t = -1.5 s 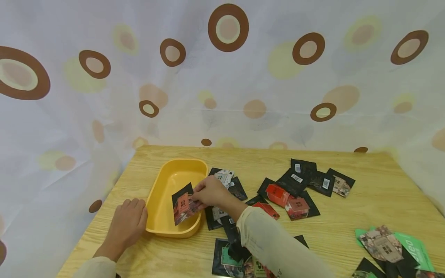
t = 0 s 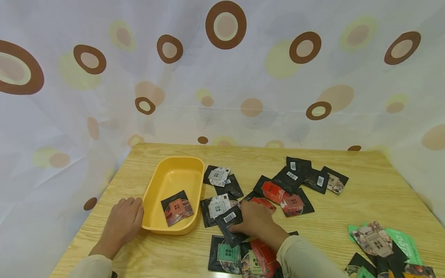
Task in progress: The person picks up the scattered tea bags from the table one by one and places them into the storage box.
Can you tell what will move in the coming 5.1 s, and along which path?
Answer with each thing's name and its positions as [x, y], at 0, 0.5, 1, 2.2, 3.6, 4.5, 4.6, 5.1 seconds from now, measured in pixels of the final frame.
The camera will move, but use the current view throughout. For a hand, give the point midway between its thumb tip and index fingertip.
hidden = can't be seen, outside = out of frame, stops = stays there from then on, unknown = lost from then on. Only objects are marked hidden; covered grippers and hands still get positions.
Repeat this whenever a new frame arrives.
black tea bag with barcode: [232, 225] [238, 217] [188, 194] [163, 217] stops
black tea bag with white label: [216, 208] [216, 208] [216, 208] [218, 209] [208, 177] [175, 198] [170, 199] [168, 197]
right hand: [241, 219] [250, 206] [204, 191] [223, 191] [223, 172] [195, 193] [192, 195] [212, 185]

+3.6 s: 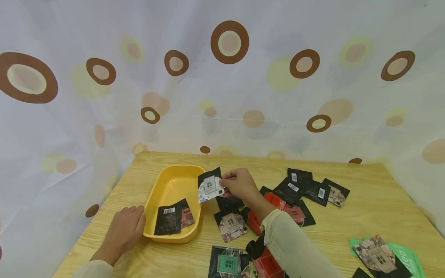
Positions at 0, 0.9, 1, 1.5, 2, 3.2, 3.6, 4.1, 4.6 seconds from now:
black tea bag with white label: [210, 185] [177, 205] [172, 206] stops
black tea bag with beige label: [231, 225] [231, 225] [231, 225] [231, 225] [230, 225] [215, 192] [181, 210] [180, 223] [180, 223]
right hand: [224, 180] [197, 201] [194, 203] [213, 193] [241, 210] [228, 184] [199, 203] [199, 202] [221, 223]

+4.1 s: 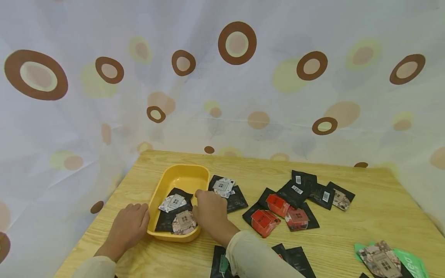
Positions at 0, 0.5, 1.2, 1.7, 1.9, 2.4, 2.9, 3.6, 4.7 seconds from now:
black tea bag with green label: [220, 263] [220, 263] [225, 262] [223, 261] [228, 261] [228, 233] [192, 203] [189, 210] [189, 210]
right hand: [203, 201] [224, 223] [230, 253] [228, 253] [230, 246] [235, 216] [208, 192] [216, 187] [242, 194]

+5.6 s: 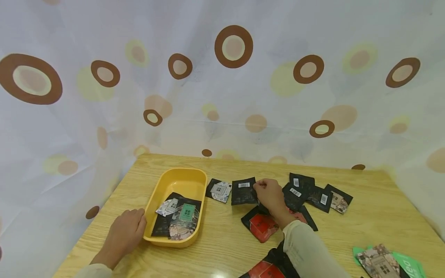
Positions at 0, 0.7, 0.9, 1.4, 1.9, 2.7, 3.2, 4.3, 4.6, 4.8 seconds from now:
black tea bag with barcode: [244, 192] [192, 194] [186, 198] [172, 201] stops
black tea bag with white label: [219, 191] [219, 191] [219, 191] [219, 191] [219, 191] [218, 191] [231, 191] [189, 196] stops
right hand: [257, 184] [209, 188] [202, 191] [200, 183] [232, 172] [230, 187] [246, 182] [207, 183] [221, 181] [239, 184]

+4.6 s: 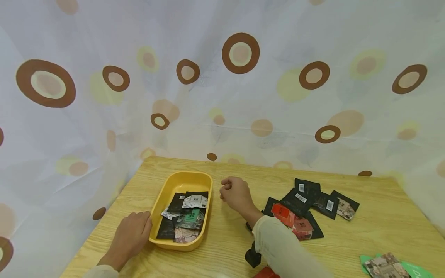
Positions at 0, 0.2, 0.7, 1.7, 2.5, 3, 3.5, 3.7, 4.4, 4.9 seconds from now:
black tea bag with red label: [265, 227] [265, 227] [266, 231] [258, 231] [213, 204] [189, 206] [184, 202] stops
right hand: [227, 184] [244, 188] [275, 221] [271, 220] [228, 200] [204, 201] [205, 191] [228, 185] [284, 202] [279, 204]

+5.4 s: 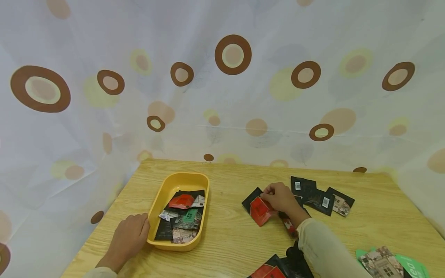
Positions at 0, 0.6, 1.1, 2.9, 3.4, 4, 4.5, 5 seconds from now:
black tea bag with red label: [258, 207] [209, 194] [186, 197] [182, 195] stops
black tea bag with dark pink label: [289, 225] [289, 225] [289, 225] [300, 226] [326, 208] [236, 192] [183, 217] [170, 224]
right hand: [265, 194] [226, 185] [204, 188] [309, 220] [334, 202] [252, 186] [198, 202] [228, 199]

